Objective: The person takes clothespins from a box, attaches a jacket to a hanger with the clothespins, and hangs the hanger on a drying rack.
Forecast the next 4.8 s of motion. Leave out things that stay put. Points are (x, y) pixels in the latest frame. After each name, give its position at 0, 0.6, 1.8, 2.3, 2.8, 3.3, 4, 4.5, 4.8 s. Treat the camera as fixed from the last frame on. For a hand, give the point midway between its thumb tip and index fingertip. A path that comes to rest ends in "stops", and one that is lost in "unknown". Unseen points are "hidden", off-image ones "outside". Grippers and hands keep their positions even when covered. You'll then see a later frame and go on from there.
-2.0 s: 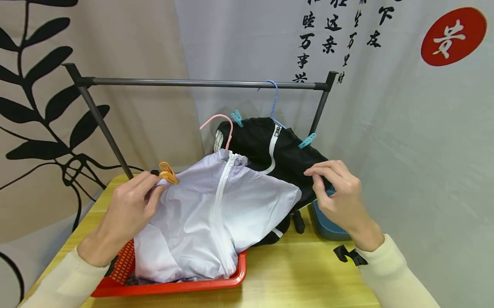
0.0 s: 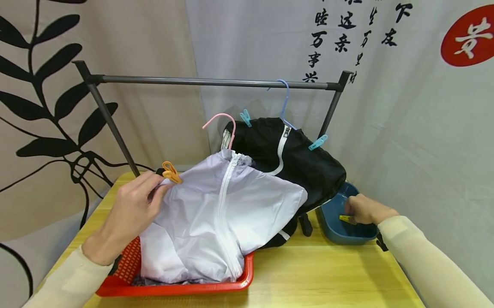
yellow clothespin: (347, 219) (345, 221) (344, 209) (347, 201) (349, 194) (342, 192) (317, 188) (308, 181) (303, 180)
right hand: (344, 218) (344, 221) (340, 212) (342, 205) (345, 198) (337, 196) (312, 189) (306, 184) (302, 182)

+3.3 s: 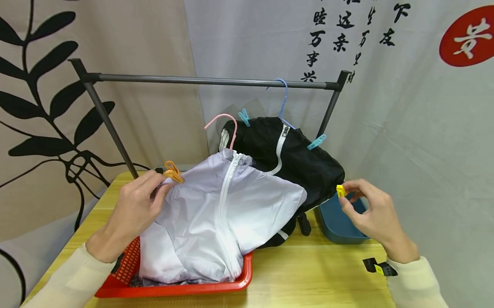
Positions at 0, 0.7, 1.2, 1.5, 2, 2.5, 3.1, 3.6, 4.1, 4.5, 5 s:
yellow clothespin: (341, 191) (317, 187) (308, 180) (304, 179) (298, 176) (290, 170) (284, 164) (277, 164) (273, 170) (270, 174) (270, 171)
right hand: (336, 195) (311, 189) (306, 184) (301, 182) (298, 178) (291, 170) (283, 164) (278, 160) (273, 162) (269, 166) (267, 164)

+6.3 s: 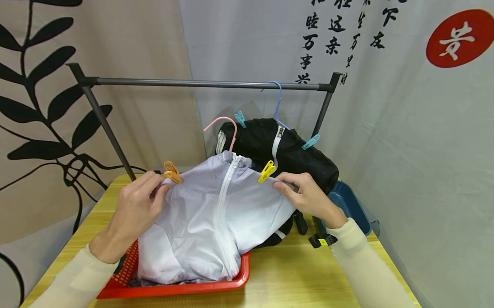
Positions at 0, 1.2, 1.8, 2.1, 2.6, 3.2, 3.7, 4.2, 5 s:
white and lavender jacket on a pink hanger: (217, 217) (216, 205) (220, 197) (223, 194) (228, 193) (234, 191) (242, 190) (242, 191) (242, 196)
yellow clothespin: (267, 172) (274, 160) (281, 153) (285, 151) (291, 149) (298, 145) (306, 143) (306, 145) (301, 150)
red plastic basket: (176, 262) (176, 262) (176, 262) (176, 262) (174, 247) (167, 247) (157, 248) stops
left hand: (168, 187) (151, 176) (154, 193) (141, 196) (126, 217) (117, 219) (109, 221) (116, 213) (200, 256)
right hand: (269, 188) (276, 177) (283, 170) (287, 168) (291, 166) (297, 163) (307, 161) (307, 163) (303, 167)

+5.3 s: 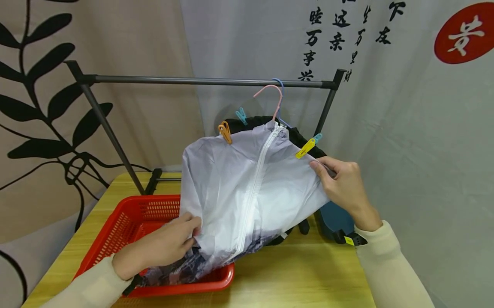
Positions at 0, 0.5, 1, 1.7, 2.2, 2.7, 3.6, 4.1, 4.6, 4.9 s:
yellow clothespin: (306, 149) (307, 149) (307, 150) (306, 152) (305, 153) (300, 159) (292, 166) (293, 165) (296, 158) (299, 154)
left hand: (192, 241) (169, 219) (165, 219) (182, 226) (193, 228) (205, 236) (203, 233) (199, 225) (204, 192) (215, 178)
right hand: (307, 166) (308, 165) (308, 167) (307, 169) (306, 171) (302, 176) (294, 182) (295, 182) (298, 176) (301, 172)

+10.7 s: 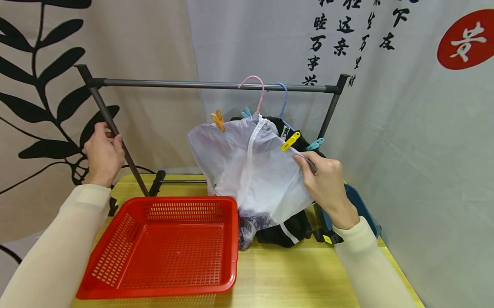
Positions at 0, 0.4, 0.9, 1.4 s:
yellow clothespin: (291, 141) (281, 133) (275, 132) (270, 138)
right hand: (291, 159) (281, 150) (274, 148) (271, 155)

